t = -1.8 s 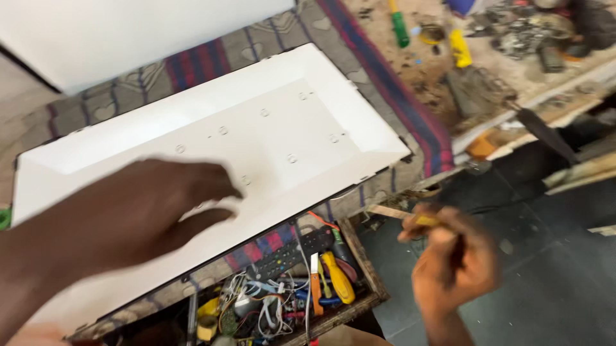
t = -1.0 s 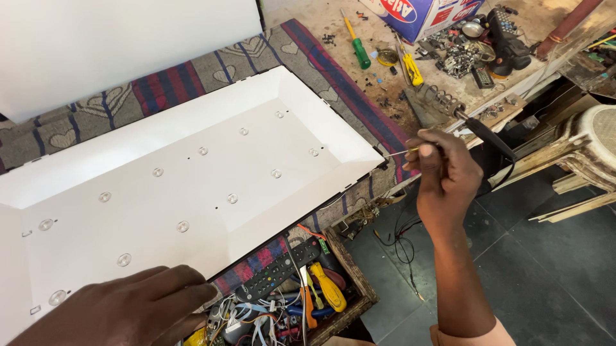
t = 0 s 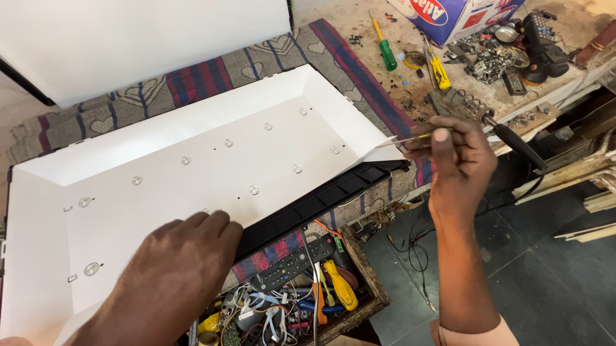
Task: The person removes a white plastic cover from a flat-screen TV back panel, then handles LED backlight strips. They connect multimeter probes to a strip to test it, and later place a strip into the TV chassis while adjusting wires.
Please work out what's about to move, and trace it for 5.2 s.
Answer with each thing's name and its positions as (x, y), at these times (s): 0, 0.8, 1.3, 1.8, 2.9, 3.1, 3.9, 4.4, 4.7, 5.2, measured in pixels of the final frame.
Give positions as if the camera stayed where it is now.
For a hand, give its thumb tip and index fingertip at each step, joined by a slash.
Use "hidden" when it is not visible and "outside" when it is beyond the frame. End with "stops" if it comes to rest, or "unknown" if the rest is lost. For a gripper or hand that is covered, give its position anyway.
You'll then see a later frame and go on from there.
white plastic reflector sheet: (197, 185) (187, 188) (193, 192) (191, 191) (200, 142) (182, 125) (174, 70) (185, 116) (193, 212) (252, 145)
small yellow screwdriver: (420, 136) (382, 115) (362, 103) (341, 93) (384, 61) (387, 50) hidden hidden hidden hidden
left hand: (208, 246)/(216, 244) (209, 210)/(197, 214) (171, 274)/(162, 273) (160, 260)/(149, 252) (83, 177)/(61, 148) (72, 145)/(45, 115) unknown
right hand: (440, 133)/(436, 123) (375, 139)/(376, 122) (353, 115)/(354, 105) (331, 106)/(335, 92) (363, 67)/(372, 70) (366, 48)/(372, 51) (332, 65)/(330, 46) (356, 23)/(355, 22) (360, 30)/(356, 38) (364, 9)/(367, 14)

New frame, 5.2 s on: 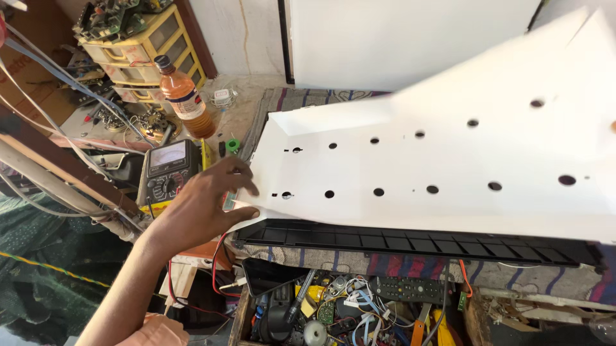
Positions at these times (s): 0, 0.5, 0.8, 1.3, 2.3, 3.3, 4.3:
white plastic reflector sheet: (424, 163) (439, 10) outside (389, 30) (374, 84) stops
left hand: (257, 214)/(253, 188) (243, 98)/(245, 95) (271, 61)/(275, 61) (293, 92)/(299, 79) (251, 234)/(264, 210) (294, 201)/(294, 191) (463, 217)/(472, 201)
right hand: (603, 90)/(602, 95) (605, 41)/outside outside (505, 31)/(520, 34) (531, 138)/(531, 125) (502, 205)/(494, 195) (493, 204)/(492, 197)

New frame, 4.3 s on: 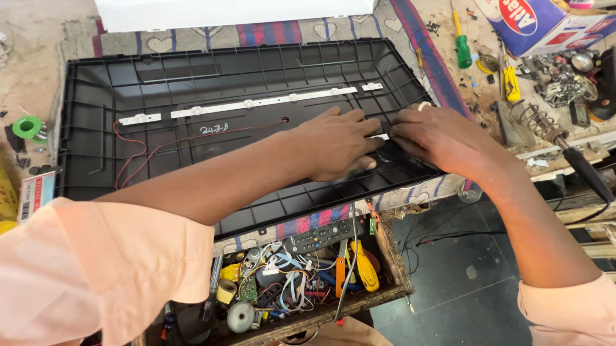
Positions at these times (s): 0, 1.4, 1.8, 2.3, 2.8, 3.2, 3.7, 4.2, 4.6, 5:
left hand: (373, 167)/(379, 144) (374, 172)/(380, 150) (362, 163)/(387, 135) (142, 192)/(147, 181) (121, 220)/(121, 206) (121, 225)/(117, 210) (124, 227)/(117, 215) (124, 225)/(117, 213) (128, 229)/(121, 213) (131, 227)/(125, 211)
right hand: (399, 144)/(397, 136) (399, 130)/(404, 120) (411, 116)/(411, 112) (376, 147)/(366, 138) (185, 187)/(176, 181) (179, 192)/(163, 194) (168, 196)/(149, 202) (165, 195)/(155, 197) (170, 190)/(160, 175) (175, 194)/(168, 184)

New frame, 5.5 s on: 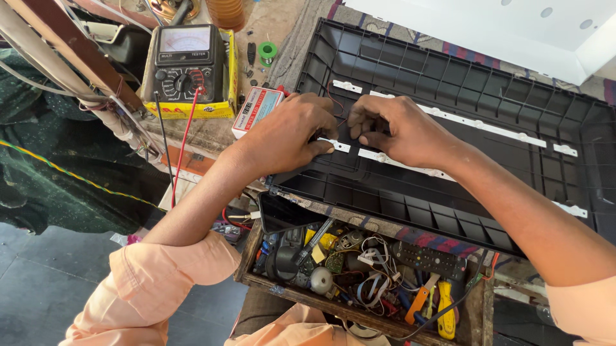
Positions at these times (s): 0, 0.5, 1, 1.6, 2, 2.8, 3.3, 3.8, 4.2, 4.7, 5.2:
white LED backlight strip: (429, 172) (429, 172) (429, 172) (429, 172) (429, 172) (429, 172) (373, 159) (555, 227) (517, 210) (503, 207) (513, 210)
left hand: (330, 152)/(331, 138) (328, 152)/(329, 139) (325, 154)/(324, 144) (324, 155)/(323, 146) (324, 157)/(321, 147) (324, 157)/(322, 149) (331, 155)/(332, 142) (346, 148)/(350, 137) (339, 144)/(348, 137) (336, 146)/(346, 136) (340, 139)/(347, 137)
right hand: (358, 142)/(352, 127) (367, 139)/(361, 137) (362, 145)/(365, 136) (363, 148)/(354, 143) (359, 151)/(355, 142) (352, 153)/(350, 142) (374, 148)/(368, 146) (363, 162)/(364, 148) (383, 161)/(364, 154) (385, 169)/(365, 164) (387, 170)/(370, 168)

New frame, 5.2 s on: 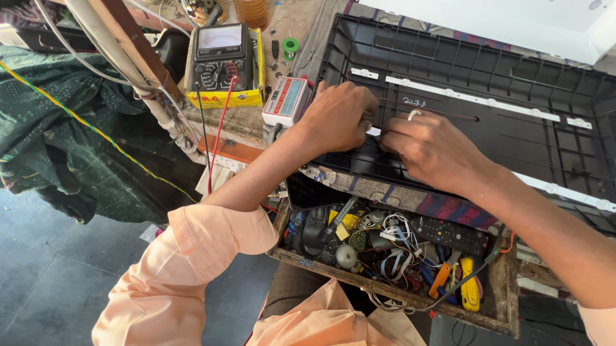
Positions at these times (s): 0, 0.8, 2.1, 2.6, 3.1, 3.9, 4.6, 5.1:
white LED backlight strip: (529, 182) (542, 151) (409, 77) (410, 64) (411, 51) (386, 54) (391, 50) (467, 103)
thin red and black wire with connector: (387, 100) hidden hidden hidden hidden (365, 40) stops
left hand: (360, 120)/(366, 118) (380, 105)/(376, 100) (373, 57)/(397, 23) unknown
right hand: (404, 145)/(388, 144) (409, 117)/(422, 104) unknown

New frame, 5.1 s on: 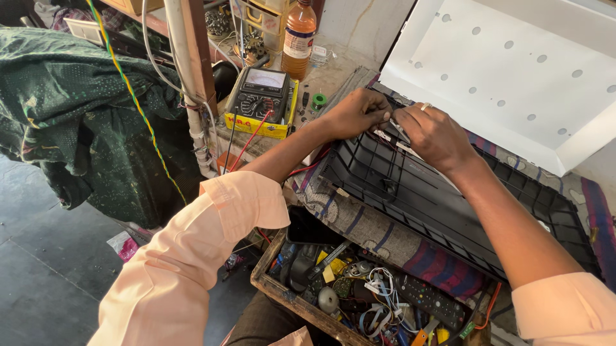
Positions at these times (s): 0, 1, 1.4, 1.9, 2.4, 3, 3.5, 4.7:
white LED backlight strip: (449, 181) (446, 182) (397, 126) (533, 219) (489, 199) (470, 201) (469, 206) (476, 203)
thin red and black wire with connector: (387, 119) (386, 120) (389, 121) (391, 124) (393, 185) stops
left hand: (389, 116)/(386, 121) (389, 117)/(386, 123) (390, 117)/(387, 120) (390, 122)/(388, 123) (396, 138)/(396, 137) (400, 144)/(388, 151) (415, 142)/(394, 155) (413, 142)/(384, 160)
right hand: (410, 119)/(398, 113) (413, 122)/(399, 116) (398, 129)/(398, 124) (407, 134)/(408, 130) (410, 138)/(414, 127) (466, 201)/(473, 175) (566, 279)/(565, 266) (571, 275)/(569, 265)

